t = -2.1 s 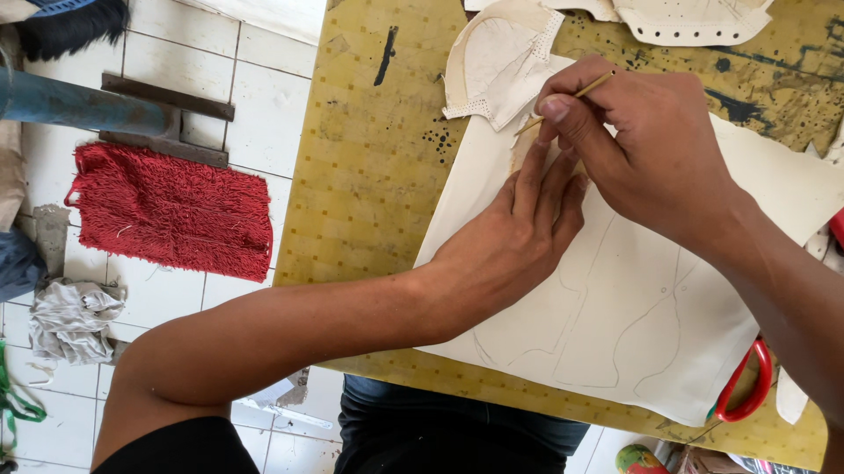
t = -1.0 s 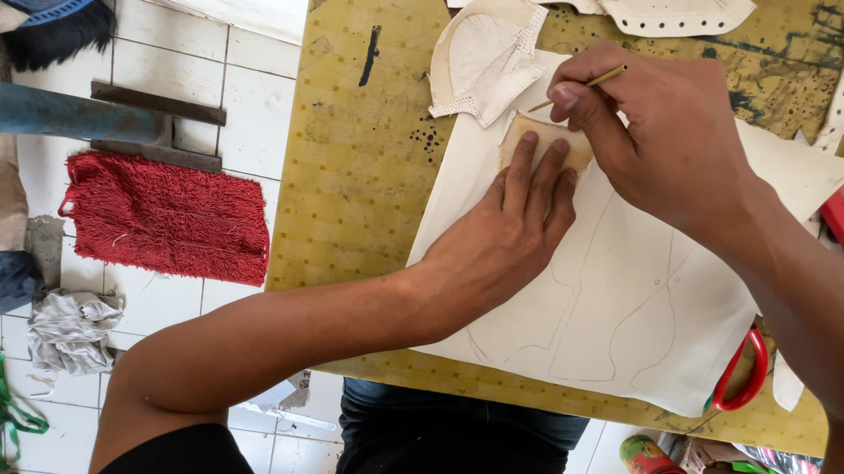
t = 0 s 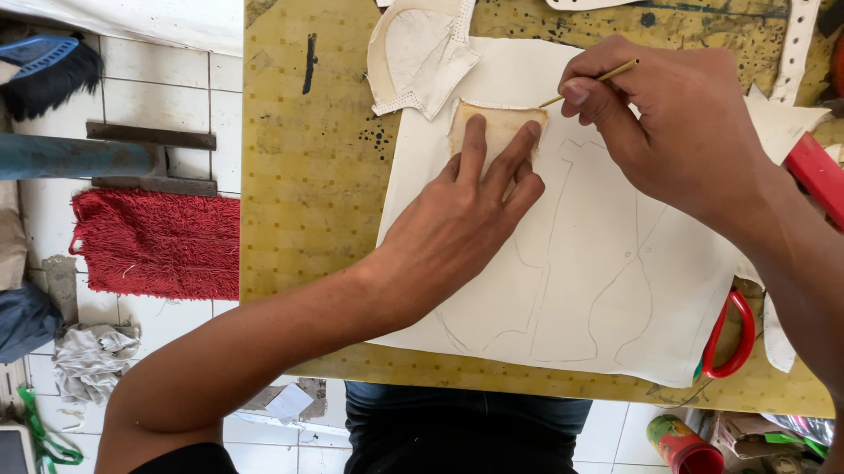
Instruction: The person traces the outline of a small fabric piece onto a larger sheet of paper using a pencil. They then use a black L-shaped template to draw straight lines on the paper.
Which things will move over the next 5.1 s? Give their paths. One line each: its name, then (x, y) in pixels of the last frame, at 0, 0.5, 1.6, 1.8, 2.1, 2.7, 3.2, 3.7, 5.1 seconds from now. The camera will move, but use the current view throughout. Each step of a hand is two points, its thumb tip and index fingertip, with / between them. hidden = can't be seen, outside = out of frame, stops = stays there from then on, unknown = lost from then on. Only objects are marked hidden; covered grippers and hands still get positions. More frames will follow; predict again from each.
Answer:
thin yellow pencil: (589, 83) (596, 99) (564, 201) (560, 208) (557, 204) (520, 203) (501, 202) (506, 202) (570, 172)
small stained beige fabric piece: (496, 145) (497, 146) (503, 148) (502, 149) (505, 157) (514, 153) (520, 142) (519, 142) (505, 171)
left hand: (487, 193)/(515, 168) (471, 189)/(521, 161) (469, 184)/(513, 160) (471, 183)/(514, 158) (477, 178)/(514, 154) (463, 164)/(487, 150) (459, 168)/(484, 153) (460, 168)/(491, 149) (448, 165)/(506, 165)
right hand: (577, 77)/(581, 104) (588, 91)/(586, 107) (551, 204)/(548, 200) (547, 210)/(544, 210) (545, 202)/(543, 209) (511, 201)/(510, 216) (495, 205)/(494, 214) (499, 202)/(497, 215) (560, 168)/(557, 191)

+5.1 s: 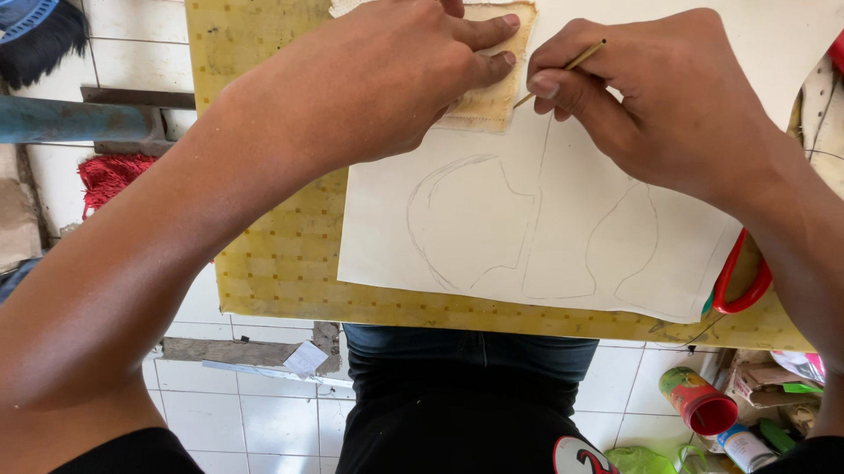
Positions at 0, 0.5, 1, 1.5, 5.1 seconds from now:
thin yellow pencil: (561, 72) (554, 33) (533, 5) outside hidden
small stained beige fabric piece: (485, 79) (489, 75) (489, 76) (474, 49) (503, 70)
left hand: (418, 74)/(487, 72) (419, 75)/(497, 62) (418, 71)/(499, 59) (439, 99)/(500, 57) (462, 74)/(529, 28)
right hand: (548, 68)/(547, 99) outside/(569, 55) unknown

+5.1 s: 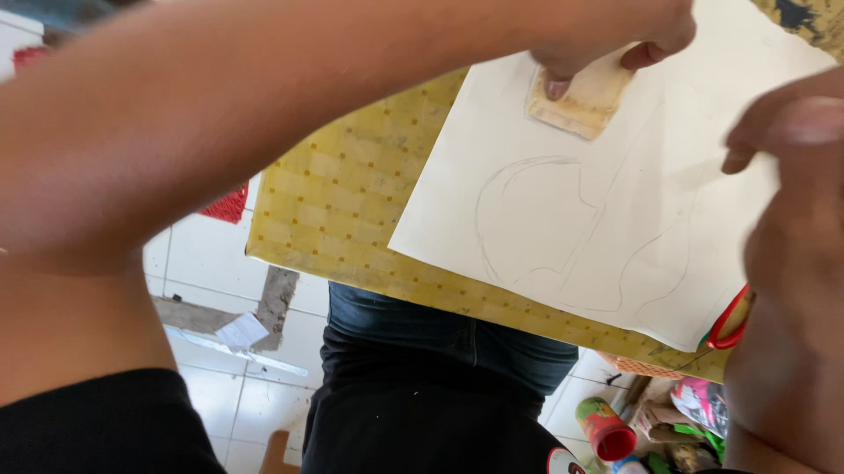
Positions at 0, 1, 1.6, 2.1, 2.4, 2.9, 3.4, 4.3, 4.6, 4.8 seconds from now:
small stained beige fabric piece: (580, 92) (466, 92) (465, 104) stops
left hand: (542, 85)/(615, 62) (484, 102)/(527, 56) (503, 101)/(515, 63) stops
right hand: (806, 94)/(746, 162) outside/(724, 5) outside/(678, 29) outside/(686, 38) outside/(698, 40) outside/(684, 31) outside/(690, 32) outside/(694, 42) outside/(696, 49) outside/(697, 53)

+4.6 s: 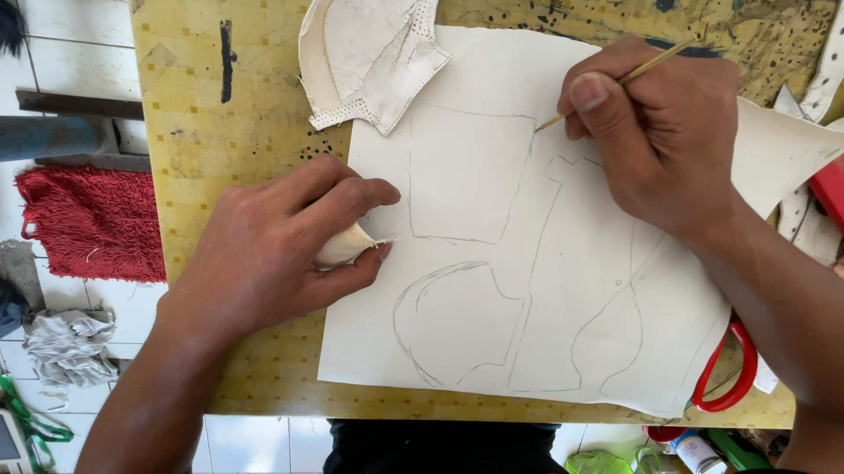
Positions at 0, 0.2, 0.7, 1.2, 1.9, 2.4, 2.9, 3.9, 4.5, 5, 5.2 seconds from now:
thin yellow pencil: (616, 83) (615, 85) (588, 66) (697, 417) (737, 415) (757, 416) (763, 424) (753, 414) (790, 409) (793, 329) (786, 332)
small stained beige fabric piece: (344, 245) (345, 245) (343, 265) (342, 270) (292, 215) (258, 207) stops
large white paper sheet: (543, 228) (543, 228) (543, 228) (543, 228) (533, 214) (538, 231) (539, 251) (553, 265) (565, 280) (572, 296) (572, 296)
left hand: (378, 237)/(384, 201) (379, 237)/(385, 202) (322, 246)/(366, 214) (319, 240)/(365, 226) (256, 182)/(266, 163) (431, 215)/(429, 147) (556, 205)/(574, 102) (523, 200)/(541, 104) (489, 156)/(508, 89) (556, 303)/(600, 224) (553, 357)/(614, 271)
right hand: (590, 68)/(583, 138) (593, 72)/(584, 143) (589, 62)/(539, 80) (627, 421)/(633, 404) (691, 394)/(711, 385) (708, 396)/(733, 385) (721, 401)/(739, 390) (708, 391)/(729, 380) (725, 386)/(768, 370) (747, 371)/(756, 345) (769, 371)/(792, 344)

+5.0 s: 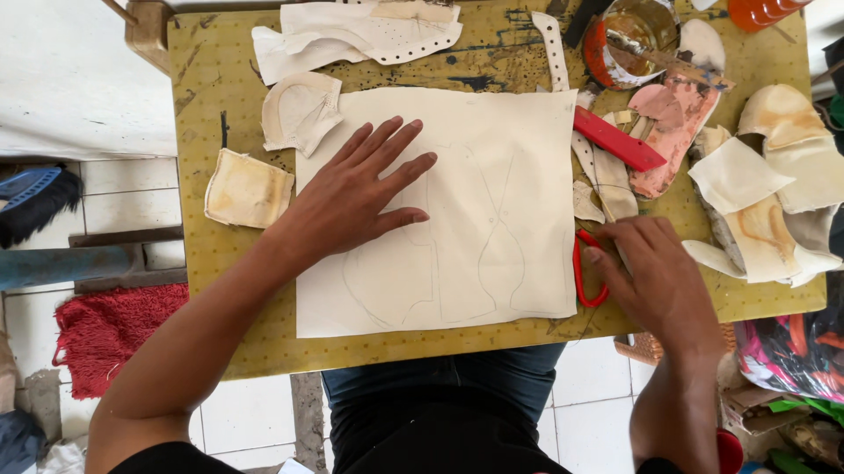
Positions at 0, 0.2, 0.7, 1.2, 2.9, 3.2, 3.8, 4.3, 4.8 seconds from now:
large white paper sheet: (437, 211) (437, 211) (435, 209) (421, 234) (416, 240) stops
left hand: (425, 214)/(432, 158) (437, 256)/(460, 191) (442, 275)/(465, 220) (449, 279)/(450, 234) (364, 148)/(366, 110) (372, 142)/(369, 105) (392, 173)/(405, 136) (429, 215)/(424, 158) (430, 215)/(427, 155)
right hand: (592, 253)/(598, 238) (602, 246)/(610, 224) (583, 246)/(578, 228) (588, 243)/(582, 229) (639, 12)/(641, 14) outside/(613, 28) (483, 148)/(490, 135) (506, 142)/(513, 129) (473, 193)/(456, 169)

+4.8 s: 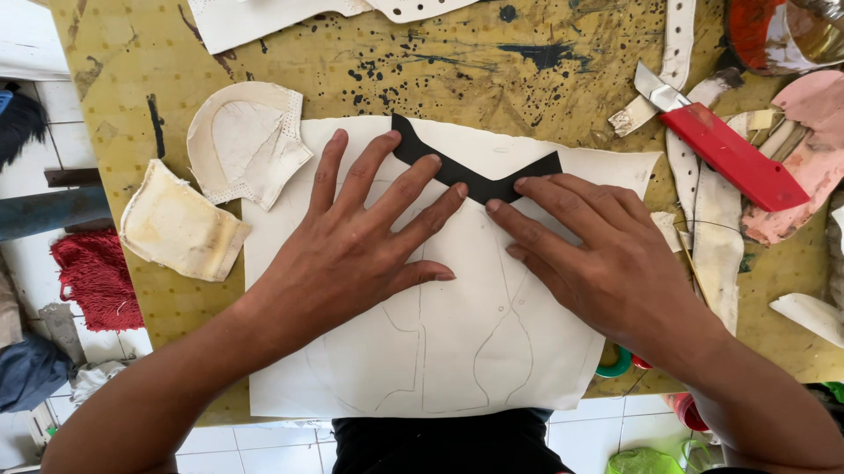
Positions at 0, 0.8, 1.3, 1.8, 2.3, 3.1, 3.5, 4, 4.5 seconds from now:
black L-shaped template: (485, 188) (484, 197) (482, 133) (498, 144) (497, 147) (457, 158) (450, 166) (452, 162) (462, 144)
left hand: (455, 270)/(457, 188) (431, 247)/(426, 173) (445, 241)/(431, 187) (444, 238)/(459, 177) (437, 248)/(446, 153) (441, 251)/(422, 177) (409, 225)/(414, 186) (371, 178)/(415, 181) (339, 165)/(392, 143)
right hand: (518, 240)/(497, 209) (518, 237)/(496, 214) (571, 190)/(571, 165) (499, 266)/(502, 237) (496, 283)/(535, 255) (525, 245)/(522, 246) (504, 245)/(490, 209) (506, 240)/(500, 204) (499, 250)/(497, 205)

